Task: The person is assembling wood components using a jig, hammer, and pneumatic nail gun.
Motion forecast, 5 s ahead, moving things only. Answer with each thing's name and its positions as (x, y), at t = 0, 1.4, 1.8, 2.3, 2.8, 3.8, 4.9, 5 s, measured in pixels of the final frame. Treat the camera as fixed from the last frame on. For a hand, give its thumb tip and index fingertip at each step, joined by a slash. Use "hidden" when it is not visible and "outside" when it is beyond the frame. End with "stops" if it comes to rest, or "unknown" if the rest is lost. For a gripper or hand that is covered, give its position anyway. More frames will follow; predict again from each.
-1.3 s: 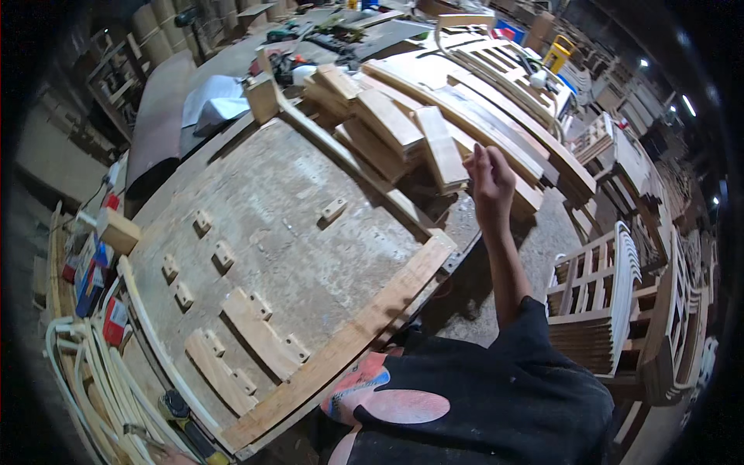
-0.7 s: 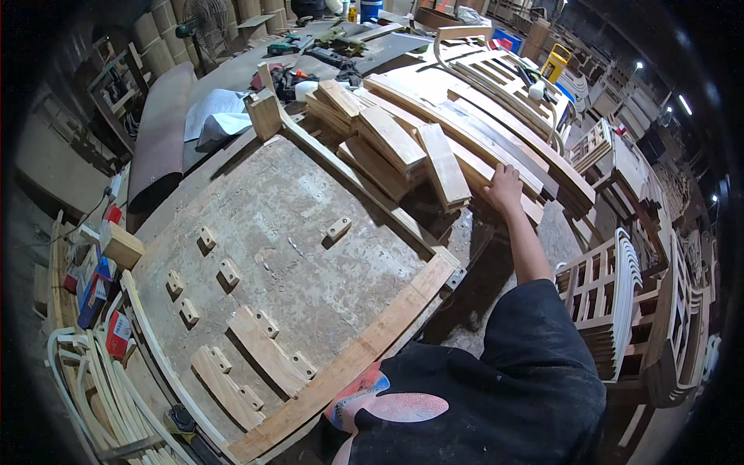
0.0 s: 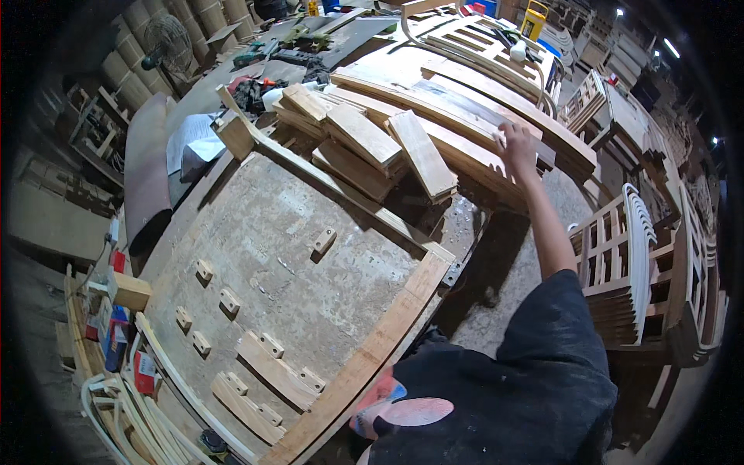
long two-tone wooden slat: (494, 107) (494, 107) (494, 107) (494, 107) (494, 107) (527, 137) stops
left hand: outside outside outside (245, 422)/(222, 420) (238, 331)/(217, 326) (254, 320)/(233, 314) (264, 327)/(245, 323) (262, 330)/(244, 327)
right hand: (497, 137)/(502, 129) (444, 93)/(432, 88) (461, 99)/(447, 95) (508, 121)/(494, 107) (567, 180)/(569, 164) (566, 178)/(571, 158) (568, 172)/(574, 150) (566, 173)/(573, 149)

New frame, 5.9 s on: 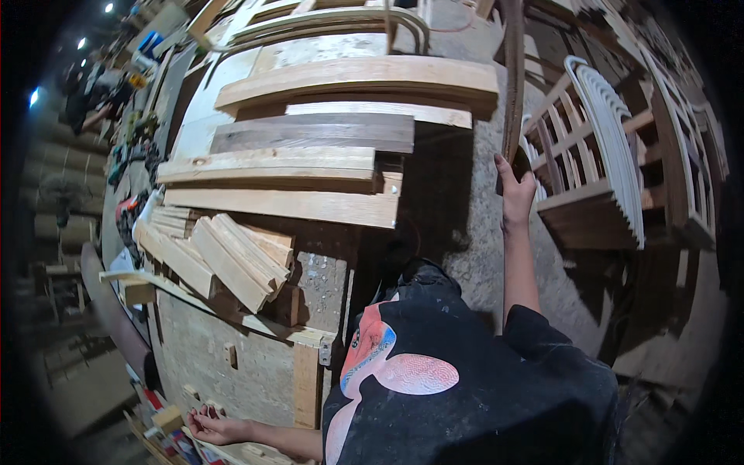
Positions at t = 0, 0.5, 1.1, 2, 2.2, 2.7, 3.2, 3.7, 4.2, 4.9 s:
long two-tone wooden slat: (513, 81) (539, 154) (521, 179) (242, 416) (218, 451) outside (231, 460) (193, 464) outside (231, 440)
left hand: (193, 418)/(187, 414) (136, 327)/(127, 314) (126, 296)/(118, 283) outside (224, 441)/(221, 441) (244, 446)/(226, 458) (254, 443)/(232, 445) (220, 464)/(219, 462) outside/(206, 457) (244, 428)/(225, 426)
right hand: (498, 160)/(502, 156) (496, 216)/(510, 210) (482, 235)/(503, 231) (326, 342)/(311, 340) (275, 384)/(253, 383) (249, 429)/(228, 432) (264, 432)/(237, 427) (297, 438)/(274, 437) (298, 433)/(275, 437) (299, 426)/(276, 432)

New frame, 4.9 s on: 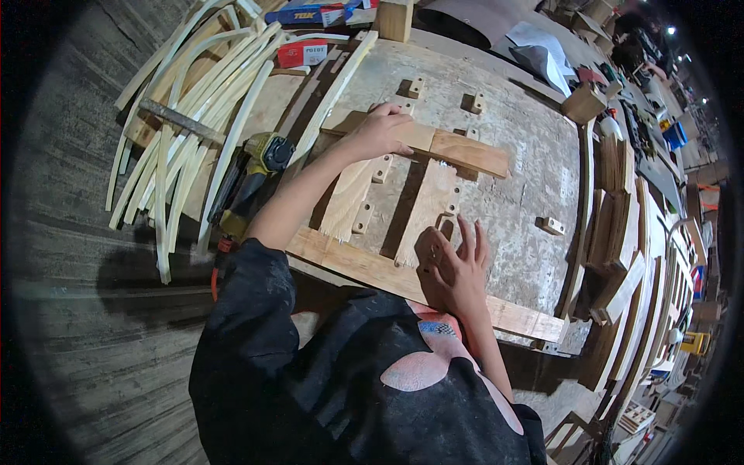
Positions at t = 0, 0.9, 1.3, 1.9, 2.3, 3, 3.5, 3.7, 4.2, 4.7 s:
long two-tone wooden slat: (418, 138) (419, 141) (418, 139) (405, 136) (404, 135) (413, 140) (415, 141) (414, 143) (410, 142) (408, 143)
claw hammer: (183, 121) (183, 121) (183, 121) (183, 121) (183, 121) (172, 99) (418, 116) (431, 117) (321, 88) (311, 90)
left hand: (407, 155)/(409, 121) (395, 148)/(408, 121) (316, 113)/(310, 92) (235, 183)/(227, 175) (191, 135)/(197, 118) (148, 111)/(145, 97) (364, 142)/(352, 147) (374, 142)/(361, 147) (281, 117)/(284, 131) (289, 84)/(266, 97)
right hand: (435, 267)/(436, 233) (458, 220)/(466, 188) (496, 120)/(503, 90) (485, 181)/(492, 149) (484, 178)/(491, 147) (487, 183)/(498, 154) (489, 187)/(492, 159) stops

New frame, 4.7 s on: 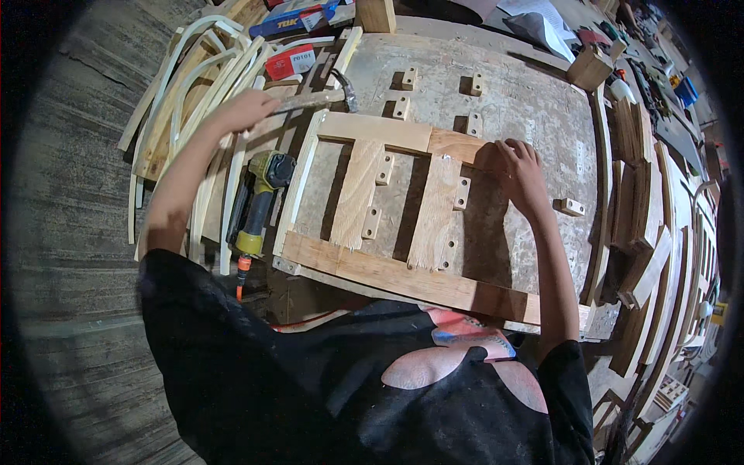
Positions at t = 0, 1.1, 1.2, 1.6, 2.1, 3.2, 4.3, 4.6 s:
claw hammer: (302, 102) (310, 113) (314, 113) (309, 115) (247, 106) (286, 147) stops
yellow and black pneumatic nail gun: (260, 198) (260, 198) (260, 198) (260, 198) (260, 198) (247, 176) (298, 112) (298, 115)
left hand: (282, 99)/(263, 114) (292, 131)/(275, 122) (293, 133)/(277, 124) (288, 136)/(273, 131) (234, 141)/(223, 135) (256, 182)/(251, 195) (295, 105)/(287, 129) unknown
right hand: (506, 170)/(499, 142) (380, 179)/(370, 158) (413, 159)/(409, 132) (494, 165)/(484, 137) (493, 163)/(493, 147) (489, 160)/(490, 134) (489, 158)/(492, 140) (489, 156)/(493, 141)

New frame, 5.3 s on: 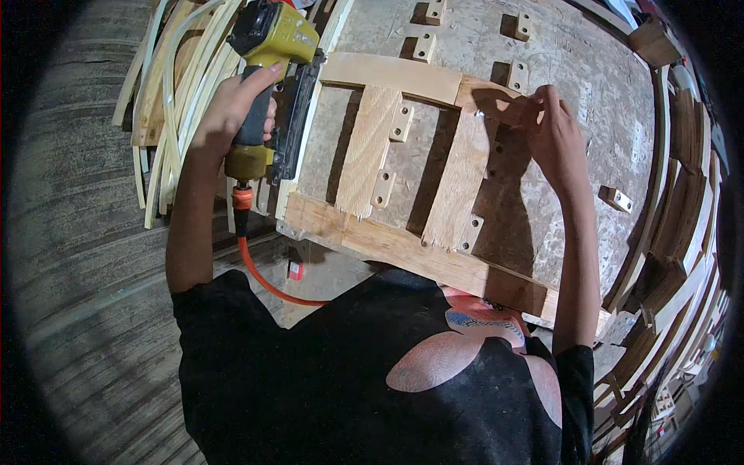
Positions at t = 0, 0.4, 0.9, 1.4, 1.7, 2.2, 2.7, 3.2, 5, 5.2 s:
long two-tone wooden slat: (435, 84) (432, 84) (430, 84) (441, 83) (443, 84) (445, 84) (443, 84) (443, 84) (479, 91) (472, 88)
yellow and black pneumatic nail gun: (267, 86) (266, 98) (260, 87) (334, 52) (337, 56) (343, 51) (329, 52) (315, 51) (440, 58) (432, 60)
left hand: (278, 71)/(275, 96) (260, 87)/(278, 107) (258, 108)/(267, 112) (303, 81)/(306, 60) (304, 78)/(311, 54) (306, 77)/(316, 53) (290, 77)/(302, 58) (276, 65)/(277, 42) (388, 84)/(400, 54) (375, 85)/(390, 56)
right hand: (532, 117)/(538, 98) (529, 116)/(539, 98) (531, 119)/(538, 99) (535, 119)/(541, 95) (539, 121)/(546, 112) (540, 120)/(546, 112) (539, 119)/(545, 112) (540, 122)/(546, 111) (537, 122)/(543, 95) (541, 124)/(544, 99)

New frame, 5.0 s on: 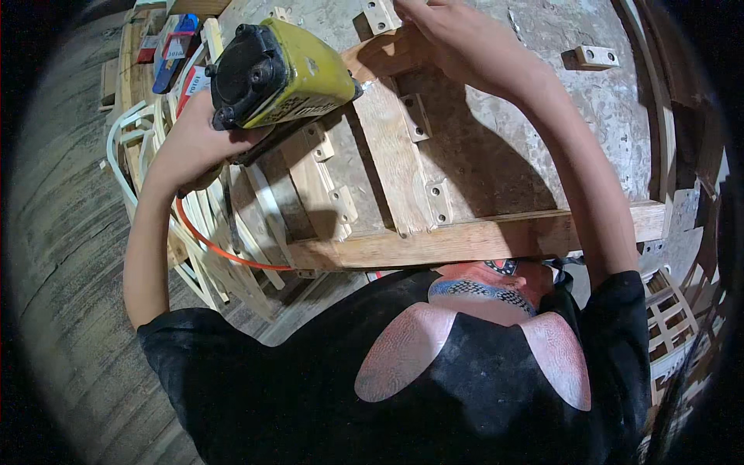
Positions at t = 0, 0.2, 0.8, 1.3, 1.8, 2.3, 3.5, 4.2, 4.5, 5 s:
long two-tone wooden slat: (353, 63) (345, 65) (322, 82) (330, 76) (323, 87) stops
yellow and black pneumatic nail gun: (270, 87) (265, 96) (186, 152) (214, 180) stops
short pale wooden slat: hidden hidden hidden hidden hidden hidden (553, 9) (567, 21) stops
left hand: (261, 139)/(257, 102) (253, 149)/(250, 112) (196, 166)/(187, 165) (176, 168)/(166, 160) (354, 139)/(353, 150) (504, 216)/(500, 202) (473, 227)/(472, 218) (454, 226)/(453, 216) (446, 224)/(444, 215) (438, 221)/(442, 211)
right hand: (435, 40)/(415, 10) (443, 38)/(420, 12) (431, 32)/(417, 16) (451, 49)/(413, 10) (694, 241)/(685, 232) unknown

